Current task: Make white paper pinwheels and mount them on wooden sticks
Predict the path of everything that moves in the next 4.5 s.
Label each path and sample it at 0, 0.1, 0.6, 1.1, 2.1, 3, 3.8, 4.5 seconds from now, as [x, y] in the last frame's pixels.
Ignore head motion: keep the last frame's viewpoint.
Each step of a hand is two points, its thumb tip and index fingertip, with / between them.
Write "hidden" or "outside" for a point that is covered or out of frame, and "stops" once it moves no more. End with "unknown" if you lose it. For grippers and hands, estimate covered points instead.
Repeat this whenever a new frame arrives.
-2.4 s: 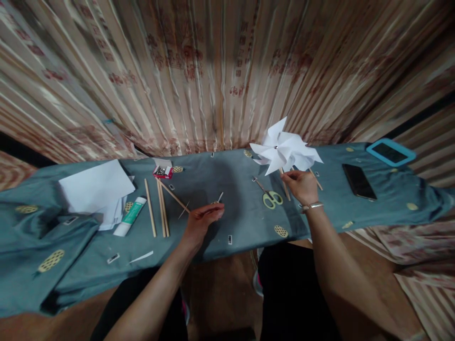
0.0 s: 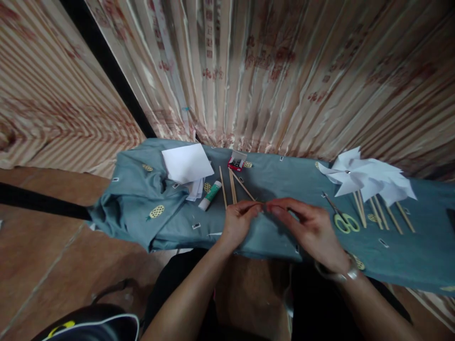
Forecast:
square white paper sheet: [188, 163] [188, 163] [188, 163] [187, 164] [334, 220] [310, 224] [301, 220] [298, 220]
left hand: [262, 206]/[265, 207] [263, 208]/[266, 210] [281, 225]/[284, 225] [293, 238]/[297, 237] [278, 233]/[282, 217] [288, 233]/[292, 222] [284, 238]/[293, 229] [307, 263]/[311, 238]
right hand: [274, 213]/[263, 212] [280, 249]/[263, 247] [205, 179]/[207, 182] [206, 176]/[208, 180] [361, 256]/[362, 251] [330, 237]/[323, 238] [310, 212]/[306, 211] [306, 211]/[305, 209]

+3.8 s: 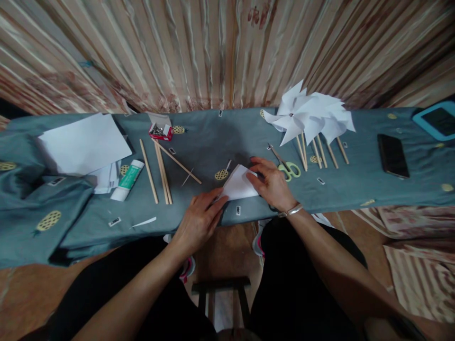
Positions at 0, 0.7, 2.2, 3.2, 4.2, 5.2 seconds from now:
square white paper sheet: [240, 186] [237, 186] [237, 187] [245, 185] [245, 189] [270, 169]
left hand: [220, 211]/[228, 199] [246, 227]/[248, 202] [242, 231]/[244, 203] [219, 231]/[227, 209] [220, 230]/[222, 207] [248, 202]/[265, 180]
right hand: [248, 175]/[246, 174] [246, 175]/[246, 172] [246, 175]/[244, 168] [280, 188]/[282, 169] [261, 197]/[261, 178] [278, 195]/[270, 178]

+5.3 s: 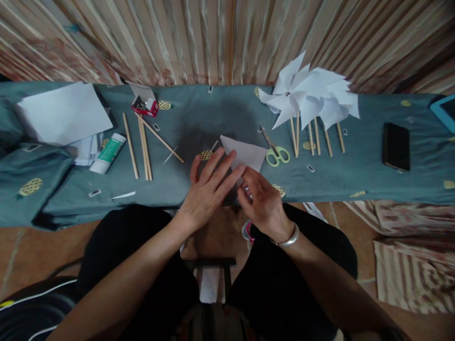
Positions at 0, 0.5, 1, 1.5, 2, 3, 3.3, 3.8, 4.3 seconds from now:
square white paper sheet: [245, 156] [225, 170] [218, 178] [209, 178] [210, 173] [210, 174] [210, 173] [213, 172] [213, 178]
left hand: [225, 186]/[243, 168] [211, 185]/[216, 186] [205, 203]/[210, 199] [198, 199]/[199, 181] [205, 202]/[211, 182] [210, 206]/[215, 184] [210, 205]/[215, 184] [207, 206]/[216, 185] [186, 213]/[202, 197]
right hand: [244, 187]/[235, 170] [250, 188]/[234, 175] [240, 194]/[235, 191] [226, 171]/[225, 172] [222, 167]/[223, 169] [222, 166]/[223, 169] [221, 167]/[222, 166] [219, 182]/[227, 158] [246, 172]/[250, 156]

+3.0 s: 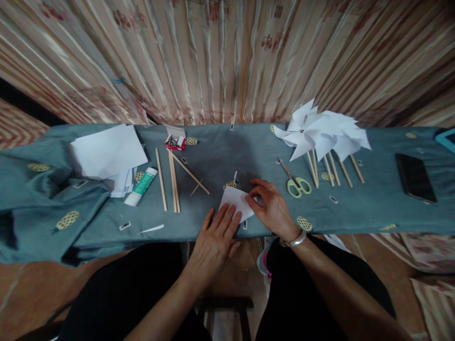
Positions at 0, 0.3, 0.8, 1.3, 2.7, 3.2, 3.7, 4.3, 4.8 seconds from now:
square white paper sheet: [236, 204] [236, 203] [239, 202] [239, 208] [240, 209] [235, 208] [249, 200] [253, 175] [246, 158]
left hand: [237, 238]/[242, 214] [236, 237]/[242, 215] [233, 238]/[242, 216] [212, 246]/[228, 228] [210, 246]/[216, 239] [211, 237]/[216, 241] [232, 219]/[232, 223] [238, 182]/[231, 180] [232, 165]/[223, 161]
right hand: [248, 196]/[248, 199] [248, 197]/[247, 196] [246, 213]/[253, 189] [272, 202]/[273, 186] [280, 199]/[274, 187] [249, 206]/[248, 187] [278, 205]/[274, 205] [300, 193]/[291, 179] [296, 190]/[294, 180]

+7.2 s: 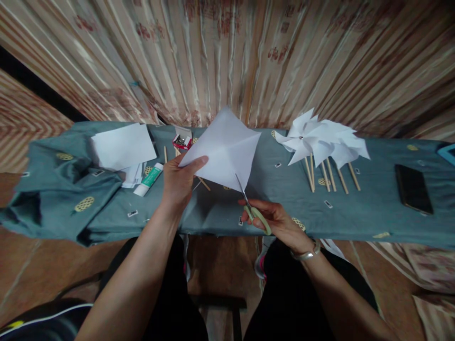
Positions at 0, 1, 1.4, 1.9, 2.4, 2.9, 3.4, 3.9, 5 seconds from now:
square white paper sheet: [227, 149] [224, 151] [231, 155] [230, 156] [235, 159] [233, 158] [235, 160] [235, 161] [234, 157]
left hand: [209, 157]/[203, 153] [208, 157]/[202, 153] [214, 161]/[207, 156] [213, 161]/[207, 156] [218, 164]/[211, 161] [219, 165]/[212, 159] stops
right hand: [249, 223]/[239, 204] [245, 220]/[237, 205] [245, 217]/[238, 204] [244, 218]/[238, 204] [246, 216]/[242, 203] [244, 214]/[240, 202] [243, 214]/[240, 202] [245, 214]/[239, 200] [251, 215]/[240, 202]

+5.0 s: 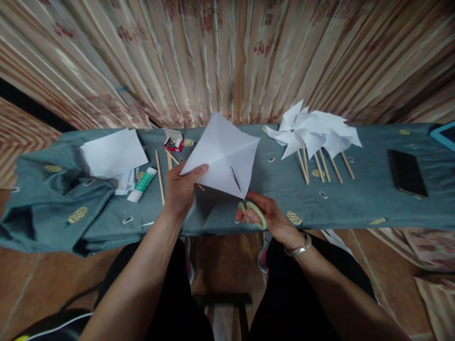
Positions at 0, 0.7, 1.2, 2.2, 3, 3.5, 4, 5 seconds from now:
square white paper sheet: [223, 156] [229, 162] [227, 162] [227, 163] [213, 162] [238, 195] [248, 161] [208, 142]
scissors with light green handles: [245, 201] [247, 202] [245, 201] [244, 201] [292, 190] [273, 185] [274, 167] [241, 214]
left hand: [211, 166]/[204, 160] [215, 170]/[210, 166] [214, 170]/[208, 164] [212, 170]/[208, 166] [198, 170]/[192, 165] [229, 184]/[223, 170] [258, 197]/[247, 175] [220, 164]/[202, 148]
right hand: [243, 213]/[234, 201] [242, 212]/[235, 203] [240, 211]/[234, 202] [239, 211]/[234, 201] [278, 200]/[273, 186] [259, 194]/[262, 177] [258, 175]/[265, 163] [231, 227]/[228, 219]

